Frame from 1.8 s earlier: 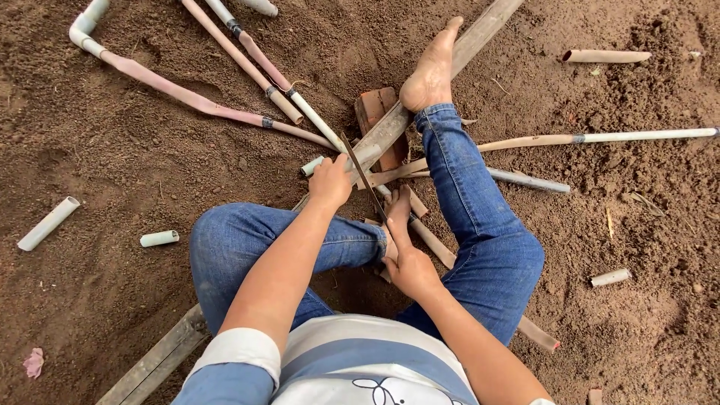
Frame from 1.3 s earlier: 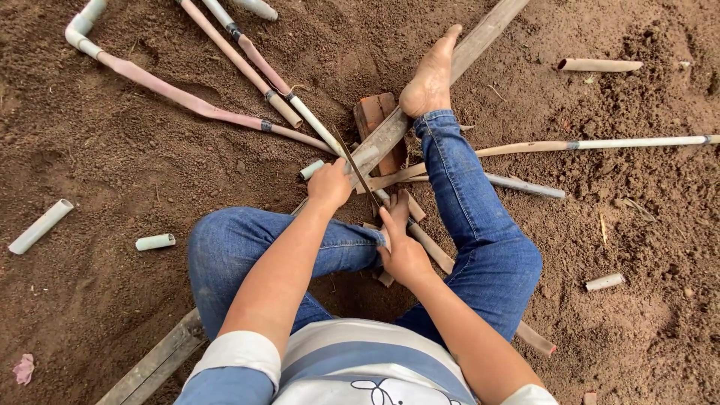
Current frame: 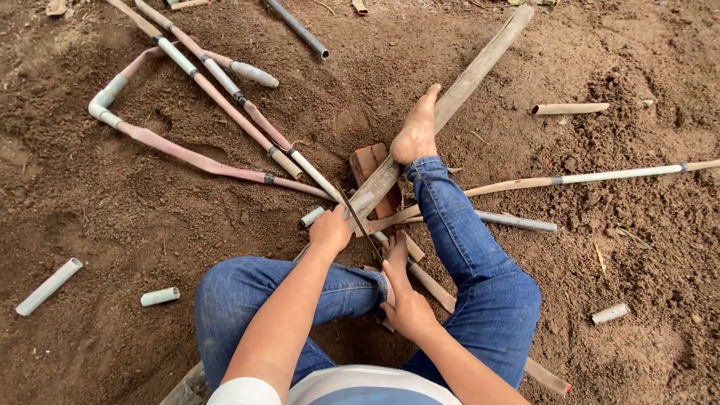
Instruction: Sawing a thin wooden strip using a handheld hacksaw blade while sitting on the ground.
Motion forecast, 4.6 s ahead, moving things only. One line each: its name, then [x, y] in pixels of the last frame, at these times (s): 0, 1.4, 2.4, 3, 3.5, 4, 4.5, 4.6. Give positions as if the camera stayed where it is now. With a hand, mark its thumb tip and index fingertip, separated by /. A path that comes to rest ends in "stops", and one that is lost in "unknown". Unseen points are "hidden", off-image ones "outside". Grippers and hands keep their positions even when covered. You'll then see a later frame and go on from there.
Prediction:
right hand: [388, 310]/[387, 263] [377, 286]/[376, 242] [385, 294]/[381, 247] [384, 290]/[382, 245] [384, 294]/[381, 247] [387, 302]/[385, 247] [385, 302]/[382, 253] [381, 293]/[379, 247]

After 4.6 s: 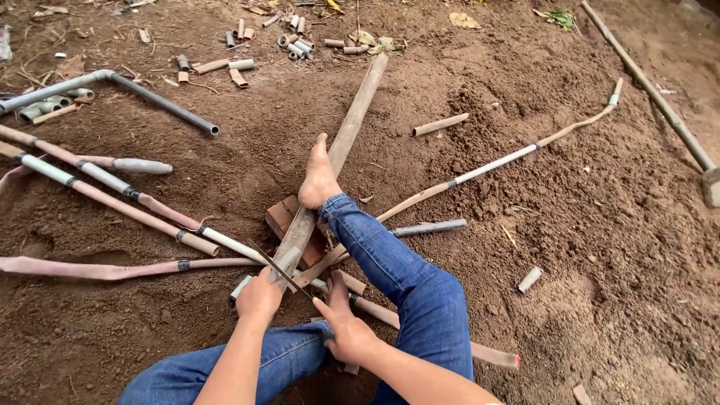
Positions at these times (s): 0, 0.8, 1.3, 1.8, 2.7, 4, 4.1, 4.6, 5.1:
hacksaw blade with dark handle: [287, 277] [287, 273] [289, 274] [291, 274] [301, 281] [290, 278] [291, 281] [302, 270] [304, 278]
right hand: [328, 342]/[311, 297] [326, 332]/[310, 290] [330, 334]/[315, 290] [334, 334]/[317, 289] [346, 353]/[329, 302] [326, 337]/[313, 292] [322, 343]/[311, 296] [340, 324]/[333, 294] [344, 326]/[340, 306]

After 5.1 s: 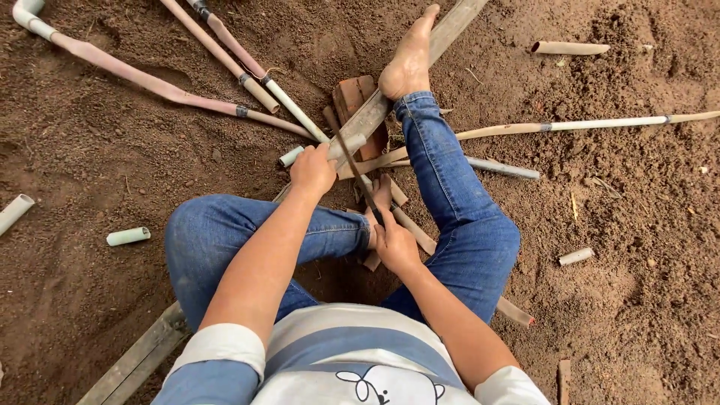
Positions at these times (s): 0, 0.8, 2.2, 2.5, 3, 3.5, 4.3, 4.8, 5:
hacksaw blade with dark handle: [353, 166] [355, 162] [341, 156] [347, 168] [348, 168] [347, 156] [337, 153] [342, 169] [335, 157]
right hand: [379, 225]/[380, 205] [382, 219]/[382, 200] [398, 49]/outside [398, 50]/outside outside/[429, 11] outside/[429, 25] outside/[429, 29] [438, 6]/[421, 22] outside/[425, 32]

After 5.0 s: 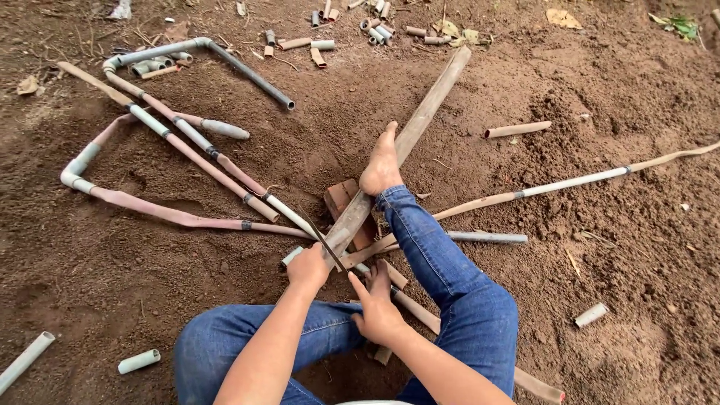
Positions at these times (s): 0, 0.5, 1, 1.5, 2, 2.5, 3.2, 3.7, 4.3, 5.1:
right hand: [387, 115]/[395, 139] [386, 107]/[393, 138] [394, 102]/[394, 129] [383, 113]/[395, 129] [369, 163]/[392, 114] [379, 107]/[392, 130] [371, 118]/[394, 130] [379, 109]/[391, 136] [378, 115]/[392, 137] [376, 130]/[390, 117]

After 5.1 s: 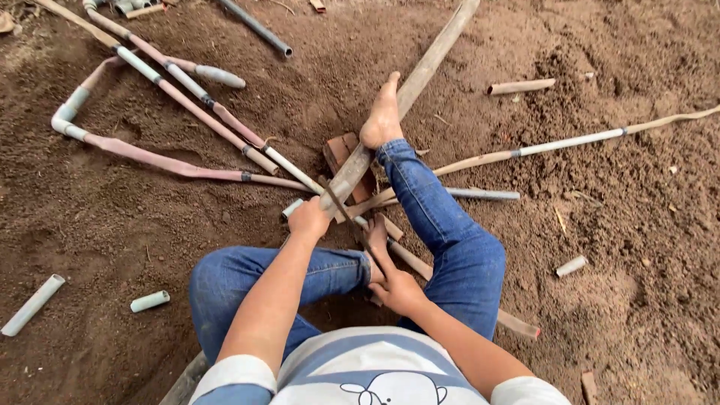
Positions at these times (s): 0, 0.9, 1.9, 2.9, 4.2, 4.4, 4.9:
hacksaw blade with dark handle: [348, 217] [370, 200] [363, 219] [358, 232] [324, 213] [312, 199] [317, 207]
short gray plastic pipe: [332, 197] [318, 181] [335, 178] [328, 203] [325, 206] [323, 204] [319, 204]
left hand: [324, 212]/[318, 205] [325, 198]/[317, 190] [334, 200]/[328, 187] [320, 217]/[315, 212] [312, 218]/[311, 213] [310, 219]/[308, 210] [305, 218]/[306, 209]
right hand: [384, 90]/[398, 76] [393, 213]/[408, 184] [390, 273]/[392, 259] [378, 278]/[380, 257] [360, 268]/[346, 240] [348, 258]/[337, 228] [341, 261]/[335, 229]

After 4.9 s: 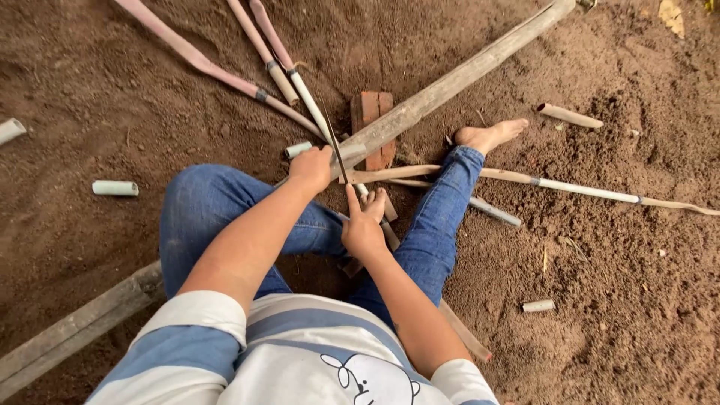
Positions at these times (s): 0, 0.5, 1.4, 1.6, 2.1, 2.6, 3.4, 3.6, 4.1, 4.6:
hacksaw blade with dark handle: [340, 158] [340, 168] [337, 168] [343, 178] [344, 176] [343, 170] [343, 169] [338, 159] [342, 167] [341, 171]
right hand: [346, 222]/[351, 187] [343, 238]/[350, 198] [338, 238]/[348, 198] [342, 246]/[351, 204] [346, 252]/[354, 207] [343, 244]/[351, 201] [342, 243]/[354, 200] [337, 233]/[351, 192] [340, 238]/[353, 196] [341, 243]/[352, 200]

